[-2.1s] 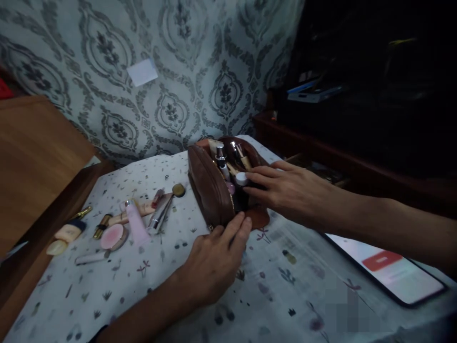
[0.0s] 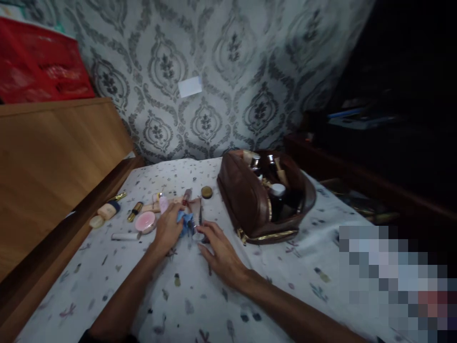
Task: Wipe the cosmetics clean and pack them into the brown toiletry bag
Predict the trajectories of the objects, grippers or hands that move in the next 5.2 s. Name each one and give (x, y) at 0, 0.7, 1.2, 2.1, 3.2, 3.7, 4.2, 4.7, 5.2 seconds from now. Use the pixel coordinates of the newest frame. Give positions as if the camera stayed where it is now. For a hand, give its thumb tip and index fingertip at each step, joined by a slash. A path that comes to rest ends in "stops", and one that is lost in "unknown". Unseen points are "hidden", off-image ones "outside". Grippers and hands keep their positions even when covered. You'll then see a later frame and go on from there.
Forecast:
blue cleaning cloth: (186, 223) (190, 195) (196, 228) (201, 232) (208, 238) (203, 234) (197, 230) (204, 235) (198, 231)
small pink lip tint with shiny cap: (186, 197) (194, 203) (201, 207) (212, 220) (215, 216) (214, 221) (211, 224) (216, 219) (212, 226)
left hand: (180, 216)/(186, 211) (189, 197)/(187, 196) (201, 212)/(201, 202) (205, 224)/(205, 217) (209, 233)/(210, 224) (204, 227)/(202, 222) (202, 223)/(198, 219) (208, 233)/(207, 226) (202, 225)/(199, 220)
right hand: (203, 246)/(195, 230) (206, 247)/(198, 230) (209, 229)/(202, 218) (211, 224)/(207, 221) (212, 225)/(212, 222) (208, 228)/(209, 231) (207, 230)/(203, 229) (212, 224)/(210, 223) (208, 231)/(203, 232)

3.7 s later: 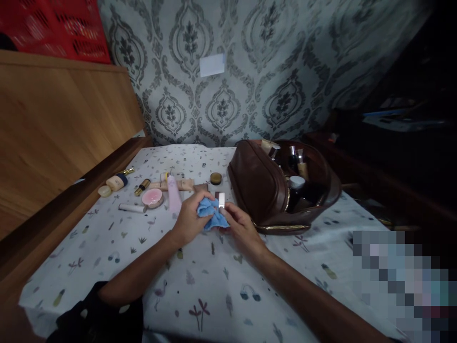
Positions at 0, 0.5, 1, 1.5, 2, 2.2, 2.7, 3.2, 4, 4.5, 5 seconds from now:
blue cleaning cloth: (212, 214) (207, 209) (212, 215) (207, 211) (213, 221) (204, 208) (214, 221) (204, 211) (207, 216) (204, 219) (208, 221)
small pink lip tint with shiny cap: (221, 205) (218, 207) (225, 203) (219, 210) (222, 205) (218, 210) (222, 203) (219, 210) (217, 217) (213, 212) (227, 204)
left hand: (214, 208)/(213, 203) (212, 203)/(208, 199) (217, 214)/(216, 207) (212, 205)/(209, 200) (218, 215)/(217, 209) (208, 201)/(206, 197) (220, 216)/(219, 210) (212, 201)/(207, 199) (216, 200)/(214, 200) (212, 199)/(207, 201) unknown
right hand: (219, 209)/(217, 213) (217, 210)/(211, 211) (224, 205)/(219, 205) (218, 211)/(211, 213) (223, 206)/(220, 202) (219, 211)/(214, 207) (223, 206)/(219, 206) (226, 212)/(212, 204) (217, 223)/(212, 201) (214, 230)/(210, 200) (227, 216)/(225, 198)

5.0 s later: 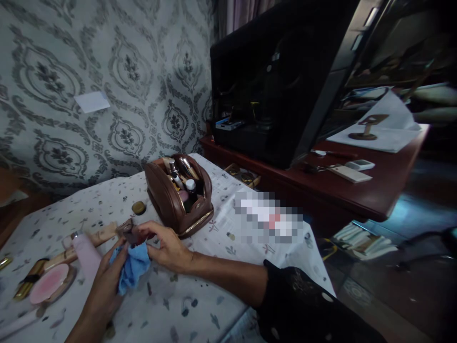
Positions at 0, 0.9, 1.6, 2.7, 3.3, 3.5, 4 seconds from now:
blue cleaning cloth: (123, 268) (129, 269) (139, 271) (141, 271) (144, 271) (146, 270) (149, 268)
small pink lip tint with shiny cap: (137, 237) (137, 232) (177, 165) hidden hidden hidden hidden
right hand: (140, 249)/(132, 233) (132, 236)/(136, 234) (180, 168)/(177, 160) (166, 181)/(167, 184) (164, 257)/(158, 251) unknown

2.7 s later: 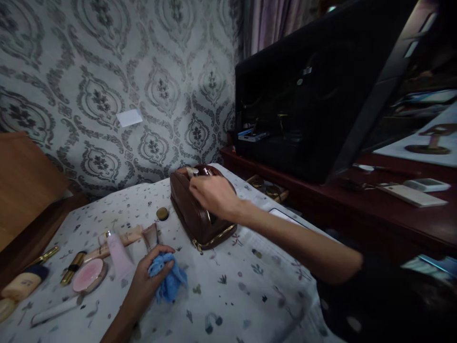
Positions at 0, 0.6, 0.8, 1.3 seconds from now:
left hand: (173, 259)/(171, 256) (174, 272)/(175, 264) unknown
right hand: (193, 191)/(193, 193) (190, 266)/(184, 259) unknown

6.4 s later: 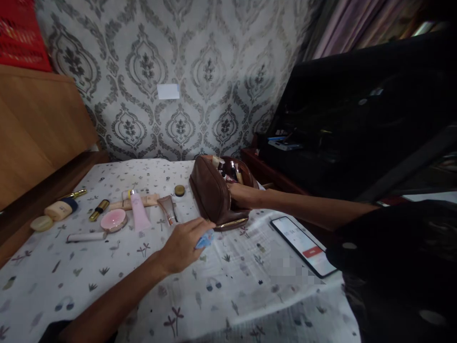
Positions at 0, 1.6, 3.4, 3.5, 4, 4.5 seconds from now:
blue cleaning cloth: (204, 240) (228, 216) (242, 226) (240, 222) (242, 227) (244, 228)
left hand: (202, 237)/(216, 228) (236, 217)/(245, 217) (227, 217)/(243, 207) (226, 216)/(244, 201) (227, 208)/(237, 198) (236, 205)/(241, 201)
right hand: (229, 199)/(220, 202) (249, 194)/(256, 200) (252, 191)/(248, 191) (252, 191)/(250, 191) (246, 193)/(246, 196) (249, 198)/(250, 197)

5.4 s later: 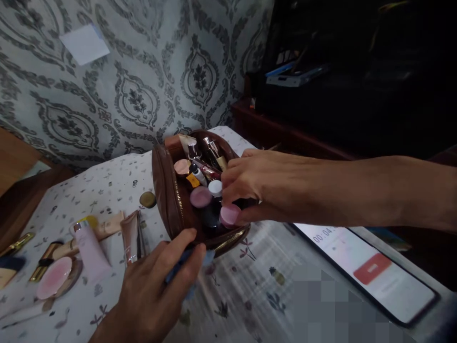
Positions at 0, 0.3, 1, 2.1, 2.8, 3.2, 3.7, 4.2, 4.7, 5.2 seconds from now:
blue cleaning cloth: (187, 262) (189, 263) (122, 285) (116, 259) (121, 276) (112, 258) (110, 268) (117, 299) (114, 276) (105, 282)
rose-gold tube with silver cap: (132, 238) (132, 238) (132, 238) (130, 238) (142, 269) (136, 258) (135, 264) (139, 280) (145, 262) (139, 269)
light pink capped bottle: (229, 215) (230, 217) hidden (220, 219) stops
left hand: (172, 269)/(200, 249) (177, 266)/(199, 252) (154, 293)/(168, 277) (114, 263)/(113, 245) (116, 266)/(122, 262) (104, 254)/(108, 245) (104, 268)/(113, 251) (108, 297)/(121, 280) (106, 274)/(118, 259) (101, 278)/(115, 268)
right hand: (227, 214)/(244, 217) (227, 218)/(233, 213) unknown

